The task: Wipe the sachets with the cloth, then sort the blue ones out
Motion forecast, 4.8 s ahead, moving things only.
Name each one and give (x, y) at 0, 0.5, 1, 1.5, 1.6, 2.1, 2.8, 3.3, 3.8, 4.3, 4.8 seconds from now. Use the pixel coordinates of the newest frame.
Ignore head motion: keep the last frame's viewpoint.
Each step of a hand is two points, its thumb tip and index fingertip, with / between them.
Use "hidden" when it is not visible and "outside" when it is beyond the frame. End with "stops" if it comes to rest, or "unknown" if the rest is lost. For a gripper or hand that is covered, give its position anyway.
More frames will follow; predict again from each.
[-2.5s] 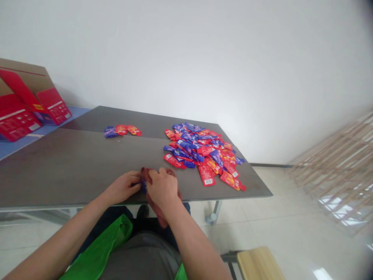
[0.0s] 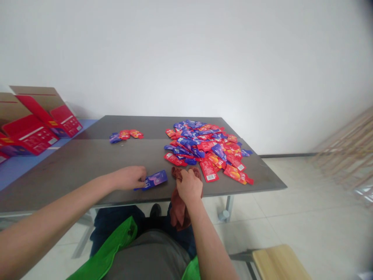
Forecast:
brown cloth: (178, 204) (179, 204) (179, 203) (179, 203) (179, 204) (179, 204) (179, 203) (178, 201) (158, 198) (161, 197) (164, 196)
blue sachet: (154, 180) (154, 180) (155, 179) (155, 179) (155, 179) (154, 179) (152, 173) (147, 175) (142, 184) (146, 183) (147, 182)
right hand: (180, 178)/(182, 177) (180, 178)/(182, 177) (180, 179)/(183, 178) (180, 179)/(182, 178) (180, 178)/(182, 178) (180, 178)/(182, 178) (181, 179)/(183, 178) (181, 179)/(183, 179) (152, 169)/(155, 169) (156, 172)/(158, 172) (157, 170)/(159, 171)

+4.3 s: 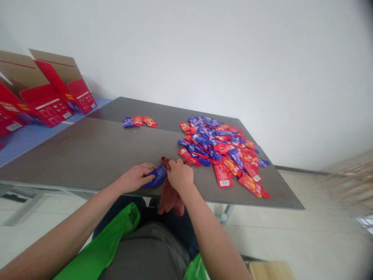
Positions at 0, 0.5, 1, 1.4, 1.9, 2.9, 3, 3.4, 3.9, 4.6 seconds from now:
brown cloth: (169, 194) (172, 193) (168, 196) (171, 194) (175, 193) (170, 197) (161, 197) (171, 197) (171, 202) (169, 189)
blue sachet: (156, 177) (157, 176) (157, 176) (157, 177) (161, 172) (157, 177) (151, 181) (159, 175) (161, 170) (181, 144)
left hand: (155, 178)/(151, 185) (155, 177)/(151, 184) (155, 177)/(148, 185) (155, 177)/(147, 185) (155, 177)/(147, 185) (154, 177)/(146, 185) (153, 177)/(147, 185) (154, 177)/(148, 186) (154, 177)/(147, 186) (179, 155)/(173, 159)
right hand: (167, 167)/(169, 167) (169, 166)/(170, 166) (169, 166)/(170, 166) (167, 166)/(168, 166) (171, 164)/(173, 164) (167, 164)/(169, 164) (158, 169)/(160, 168) (168, 164)/(170, 164) (170, 175)/(172, 174) (175, 163)/(176, 162)

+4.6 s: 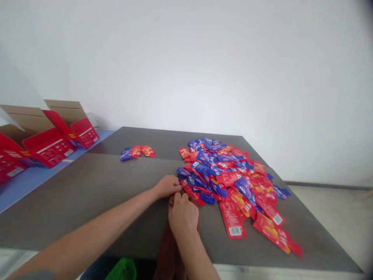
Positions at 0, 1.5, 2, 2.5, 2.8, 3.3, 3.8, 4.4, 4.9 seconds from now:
brown cloth: (168, 240) hidden hidden (166, 226) (165, 229) (154, 226) (172, 258) (169, 242) (172, 236)
red and orange sachet: (136, 152) (136, 153) (137, 155) (132, 162) (135, 191) (131, 209) (124, 234) (143, 221) (133, 233)
left hand: (181, 188)/(174, 193) (137, 149)/(134, 146) (138, 151)/(136, 149) (132, 155)/(128, 154) (132, 183)/(126, 184) (130, 221)/(127, 227) (130, 223)/(127, 229) (134, 225)/(128, 233) (135, 224)/(129, 233)

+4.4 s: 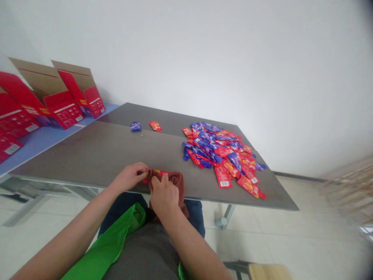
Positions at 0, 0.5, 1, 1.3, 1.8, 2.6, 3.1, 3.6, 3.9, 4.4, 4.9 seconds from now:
brown cloth: (178, 187) (179, 184) (181, 184) (171, 200) (168, 203) (166, 202) (170, 202) (166, 199) (183, 203) (182, 203) (183, 200)
red and orange sachet: (157, 173) (150, 179) (152, 179) (160, 177) (157, 176) (157, 176) (160, 176) (159, 177) (165, 177) (161, 176) (162, 175)
right hand: (154, 184)/(156, 180) (158, 179)/(160, 179) (159, 179)/(161, 178) (172, 173)/(174, 170) (169, 174)/(171, 170) (169, 177)/(169, 177) (171, 176)/(173, 176) (169, 177)/(171, 177) (191, 177)/(191, 177) stops

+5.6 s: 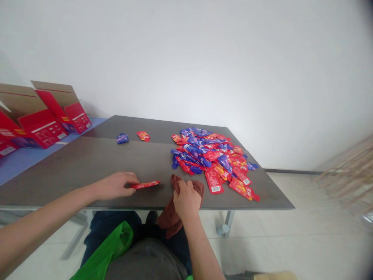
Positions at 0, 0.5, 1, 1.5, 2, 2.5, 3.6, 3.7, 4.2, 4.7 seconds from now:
brown cloth: (172, 213) (160, 206) (151, 207) (151, 201) (153, 203) (153, 208) (147, 209) (151, 210) (153, 206) (155, 205)
red and orange sachet: (145, 185) (143, 178) (145, 177) (144, 179) (144, 183) (142, 184) (144, 180) (144, 185) (146, 182) (147, 182)
left hand: (135, 189)/(139, 190) (141, 182)/(138, 184) (143, 180)/(138, 187) (142, 180)/(137, 187) (141, 180)/(136, 188) (141, 181)/(136, 188) (141, 183)/(141, 185) (142, 182)/(140, 186) stops
right hand: (178, 190)/(179, 187) (159, 182)/(161, 175) (160, 168)/(162, 167) (156, 167)/(156, 167) (154, 167)/(155, 166) (151, 172)/(153, 172) (143, 181)/(147, 181) (152, 177)/(154, 178) (151, 176)/(153, 176) (155, 172)/(156, 170)

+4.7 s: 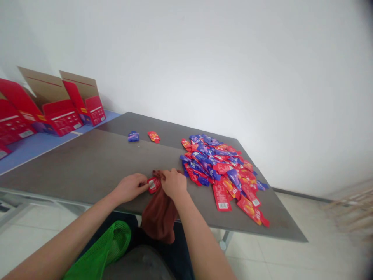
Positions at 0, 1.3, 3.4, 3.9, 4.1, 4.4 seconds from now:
brown cloth: (160, 212) (157, 207) hidden (157, 181) (157, 181) (156, 188)
red and orange sachet: (154, 185) hidden (181, 163) stops
red and orange sachet: (154, 137) (154, 137) (158, 138) (161, 141) (163, 143) (156, 150)
left hand: (151, 183)/(143, 189) (150, 185)/(142, 190) (154, 139)/(150, 137) (158, 142)/(152, 140) (159, 142)/(153, 142) (151, 148)/(146, 149)
right hand: (163, 176)/(164, 174) (176, 165)/(175, 166) unknown

